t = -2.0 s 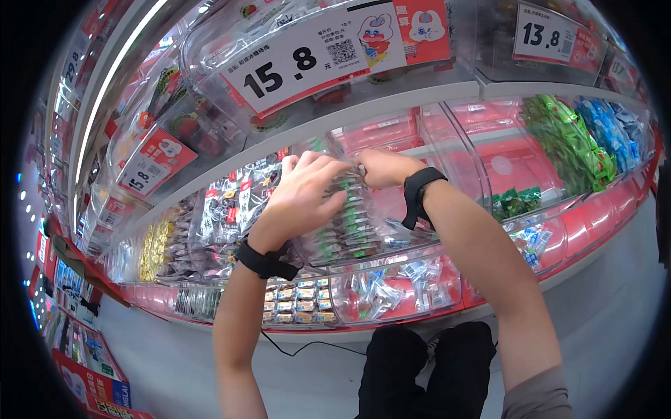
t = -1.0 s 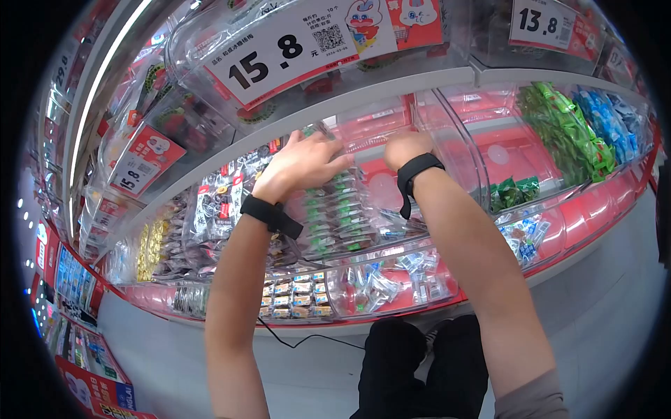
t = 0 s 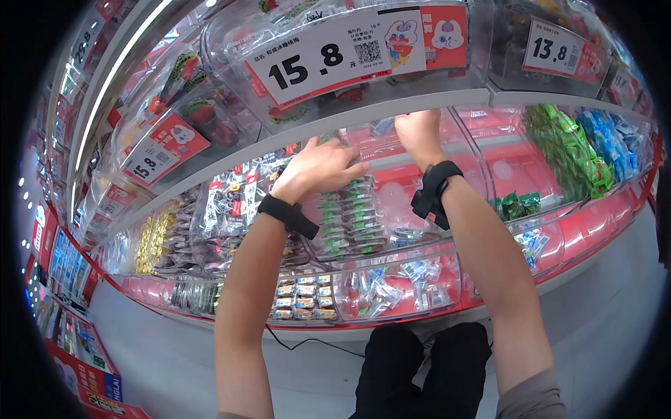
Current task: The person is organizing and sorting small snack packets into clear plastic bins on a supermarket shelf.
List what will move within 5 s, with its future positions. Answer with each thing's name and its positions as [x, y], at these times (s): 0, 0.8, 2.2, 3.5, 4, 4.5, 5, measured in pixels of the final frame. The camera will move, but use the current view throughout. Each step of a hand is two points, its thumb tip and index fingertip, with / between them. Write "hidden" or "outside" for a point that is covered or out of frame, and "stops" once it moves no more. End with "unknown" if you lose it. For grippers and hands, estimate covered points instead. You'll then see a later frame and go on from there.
small clear snack packet with green and blue label: [383, 127] [380, 129] [359, 146] hidden hidden hidden hidden
small clear snack packet with green and blue label: hidden [411, 181] [411, 181] [411, 181] [392, 173] [370, 131] [366, 151]
left hand: [364, 167]/[351, 161] [365, 167]/[351, 160] [355, 157]/[348, 154] stops
right hand: [394, 107]/[398, 99] [373, 119]/[373, 115] [362, 153]/[357, 146] [395, 156]/[395, 149] [399, 180]/[402, 168] [365, 135]/[370, 129] [367, 151]/[369, 148]

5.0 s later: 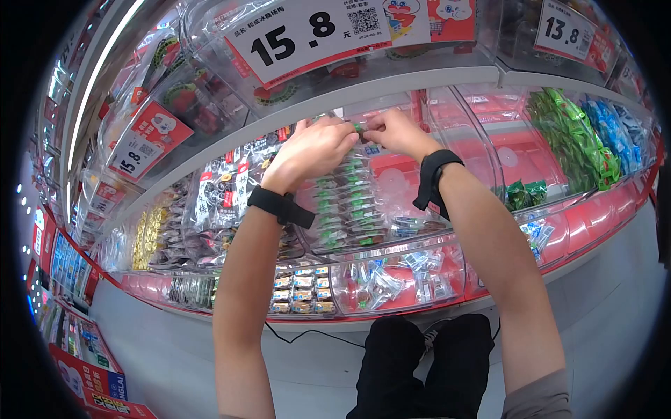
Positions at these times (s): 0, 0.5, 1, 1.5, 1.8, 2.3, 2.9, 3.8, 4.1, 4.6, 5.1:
small clear snack packet with green and blue label: [364, 135] [362, 146] [363, 149] hidden hidden hidden hidden hidden hidden hidden hidden
small clear snack packet with green and blue label: hidden hidden hidden hidden hidden [384, 111] [384, 108] [360, 122] [358, 124] [363, 136] [363, 142]
right hand: [365, 135]/[367, 132] [366, 151]/[347, 131] [368, 153]/[352, 140] [412, 153]/[412, 149] [409, 190]/[410, 174] [385, 99]/[385, 90] [373, 90]/[377, 96] [369, 133]/[368, 127] [363, 132]/[360, 126] [366, 147]/[355, 133] [367, 155]/[352, 139]

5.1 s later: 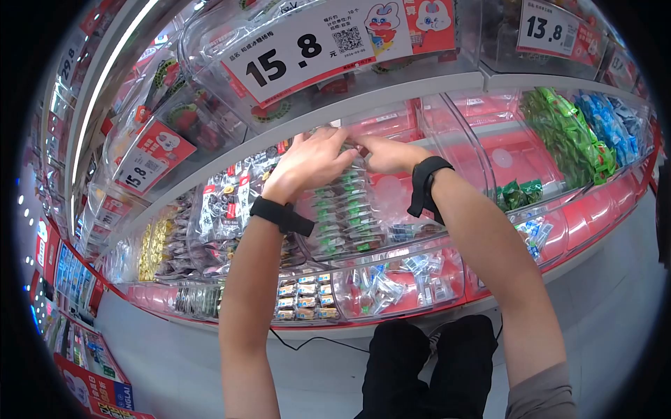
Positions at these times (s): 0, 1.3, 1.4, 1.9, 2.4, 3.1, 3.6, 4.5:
small clear snack packet with green and blue label: [402, 231] [402, 231] [402, 231] [387, 183] [394, 144] [363, 134] [362, 130] [356, 125]
left hand: [350, 152]/[344, 137] [352, 153]/[344, 140] [351, 152]/[344, 139] [351, 153]/[345, 135] [350, 155]/[343, 140] [351, 154]/[348, 141] [343, 135]/[342, 138] [327, 144]/[341, 141]
right hand: [363, 164]/[348, 148] [438, 229]/[439, 224] [441, 230]/[444, 224] [423, 190]/[421, 182] [418, 166]/[417, 144] [381, 110]/[380, 101] [348, 118]/[353, 110] [360, 124]/[363, 118]

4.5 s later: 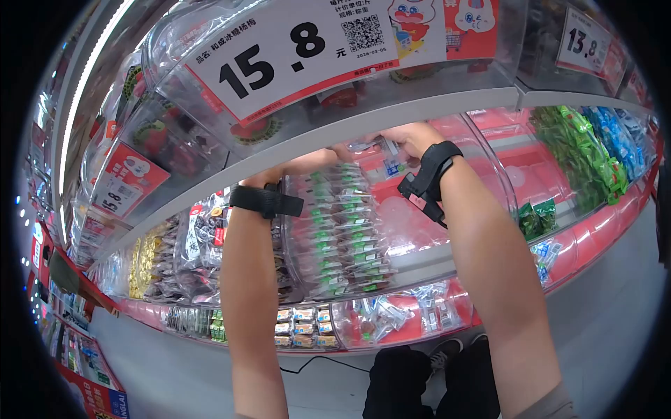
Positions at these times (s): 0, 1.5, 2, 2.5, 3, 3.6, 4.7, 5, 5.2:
small clear snack packet with green and blue label: [363, 145] [362, 152] [367, 138] [380, 131] [374, 134] [370, 138] [359, 150] hidden hidden
left hand: [326, 162]/[341, 158] [323, 148]/[330, 144] [348, 157]/[343, 146] [347, 152]/[343, 149] [346, 151]/[343, 146] [351, 155]/[347, 151] [340, 151]/[336, 147] stops
right hand: [364, 140]/[367, 133] [370, 167]/[370, 170] [361, 142]/[360, 145] [384, 91]/[382, 94] [361, 123]/[349, 112] [357, 128]/[361, 116] [357, 155]/[351, 157] [392, 138]/[391, 129] [406, 151]/[409, 143]

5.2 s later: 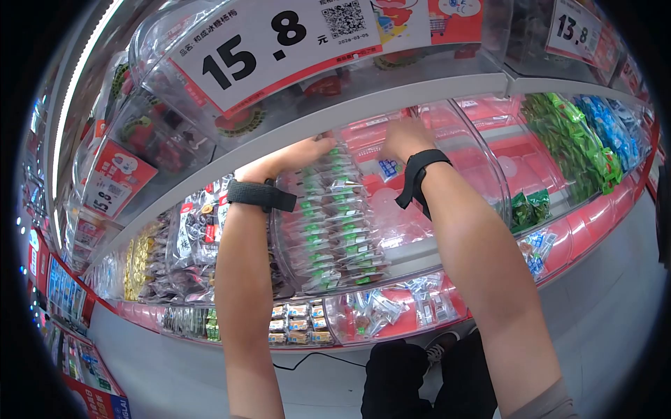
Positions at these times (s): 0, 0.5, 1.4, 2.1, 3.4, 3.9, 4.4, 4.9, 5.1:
small clear snack packet with green and blue label: [388, 168] [394, 184] [351, 130] [346, 138] hidden hidden hidden hidden hidden
right hand: [396, 143]/[399, 135] [406, 163]/[402, 155] [351, 120]/[348, 107] [342, 131]/[342, 125] [348, 157]/[344, 153] [399, 273]/[400, 266] [363, 302]/[383, 295] [341, 305]/[351, 298] [361, 298]/[369, 296]

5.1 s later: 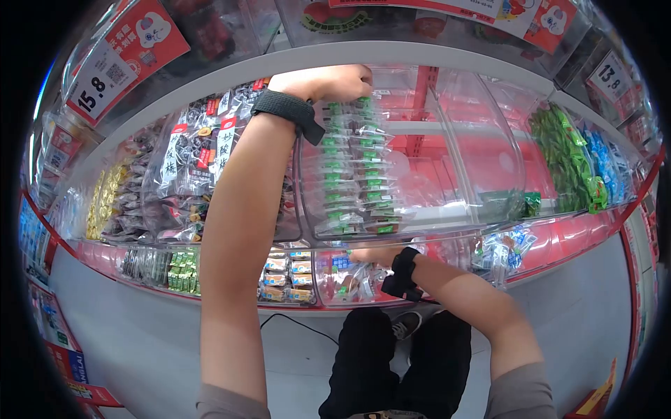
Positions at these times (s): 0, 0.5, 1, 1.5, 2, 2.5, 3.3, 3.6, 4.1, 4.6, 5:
handful of clear snack packets: [364, 274] [373, 281] [458, 162] [432, 184] stops
handful of clear snack packets: hidden hidden [380, 273] [380, 273] [357, 275] [378, 279] [393, 333] [442, 142] [426, 166] stops
small clear snack packet with green and blue label: hidden [337, 264] [337, 264] [337, 264] [337, 264] [337, 264] [337, 264] [337, 264] [337, 264] [352, 266] [336, 263]
right hand: [347, 260]/[352, 259] [389, 283]/[374, 271] [498, 176]/[491, 112] [386, 302]/[367, 292] [371, 281]/[354, 261] [365, 285]/[373, 259] [390, 323]/[381, 299] [455, 166]/[456, 112] [356, 263]/[361, 254] [356, 258]/[364, 253] [355, 284]/[361, 276]

